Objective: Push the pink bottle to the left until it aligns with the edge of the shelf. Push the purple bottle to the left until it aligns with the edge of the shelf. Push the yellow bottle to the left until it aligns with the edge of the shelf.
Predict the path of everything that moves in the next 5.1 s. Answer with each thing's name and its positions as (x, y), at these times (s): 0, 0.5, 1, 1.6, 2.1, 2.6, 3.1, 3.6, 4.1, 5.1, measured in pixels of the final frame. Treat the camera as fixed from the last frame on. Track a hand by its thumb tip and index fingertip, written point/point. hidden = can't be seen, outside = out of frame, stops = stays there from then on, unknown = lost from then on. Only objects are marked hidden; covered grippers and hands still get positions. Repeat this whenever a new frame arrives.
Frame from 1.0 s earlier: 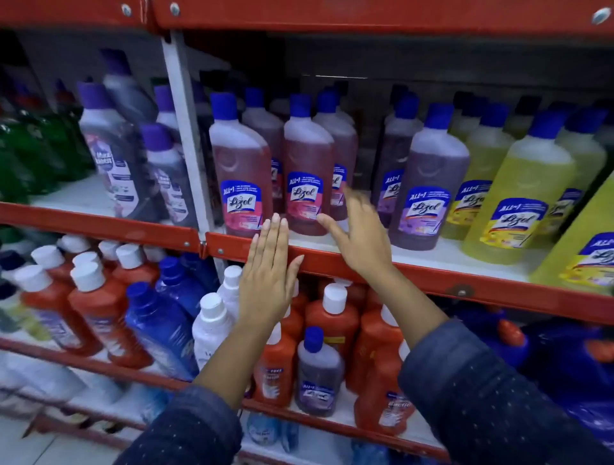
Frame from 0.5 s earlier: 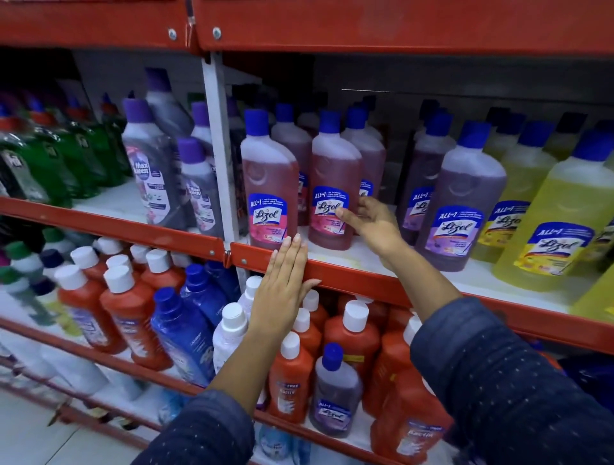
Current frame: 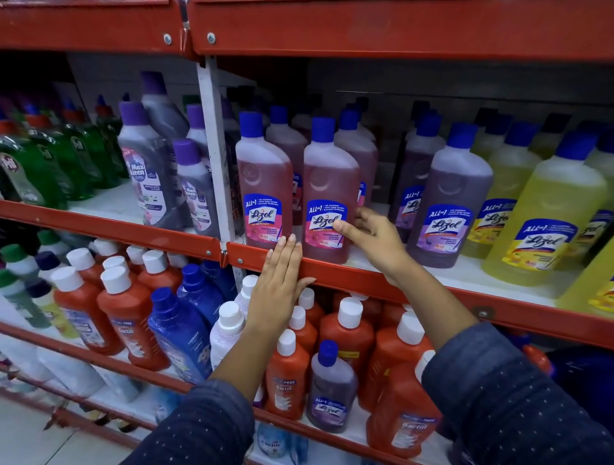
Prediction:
purple Lizol bottle: (450, 201) (450, 201) (450, 201) (449, 205) (442, 214) stops
yellow Lizol bottle: (547, 215) (547, 215) (547, 215) (547, 215) (547, 215) (547, 215) (546, 214) (545, 227) (551, 227) (540, 223)
left hand: (314, 271)/(297, 243) (314, 272)/(298, 244) (314, 272)/(297, 243) (315, 272)/(297, 245) (314, 274)/(297, 245) (314, 274)/(297, 245) (315, 274)/(297, 244) (315, 274)/(296, 244) (378, 290)/(360, 254) (520, 283)/(492, 251)
right hand: (335, 224)/(339, 211) (344, 245)/(352, 226) (449, 252)/(470, 239) (454, 229)/(459, 219) (452, 245)/(455, 230) (496, 244)/(573, 242) (494, 227)/(572, 234) (496, 247)/(587, 249) (516, 260)/(595, 257) (554, 292)/(560, 262)

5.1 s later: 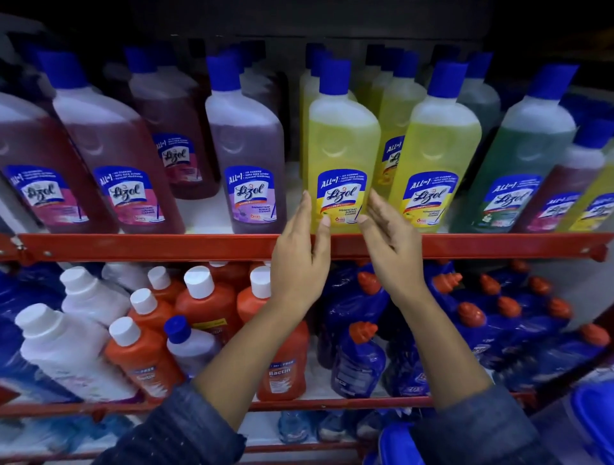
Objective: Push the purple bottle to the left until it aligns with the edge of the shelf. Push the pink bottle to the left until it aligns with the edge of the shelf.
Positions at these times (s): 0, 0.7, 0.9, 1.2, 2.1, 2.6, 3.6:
pink Lizol bottle: (115, 153) (115, 153) (115, 153) (115, 153) (115, 153) (115, 153) (137, 157)
purple Lizol bottle: (247, 151) (247, 151) (247, 151) (247, 151) (239, 156) (233, 157) (233, 157)
left hand: (326, 217)/(307, 189) (320, 219)/(304, 192) (263, 213)/(263, 194) (224, 200)/(219, 189) (211, 200)/(221, 190) (84, 176)/(89, 162) (99, 190)/(112, 176)
right hand: (362, 219)/(369, 190) (356, 218)/(364, 188) (319, 212)/(328, 186) (257, 194)/(282, 181) (261, 208)/(256, 185) (161, 191)/(177, 161) (147, 197)/(157, 174)

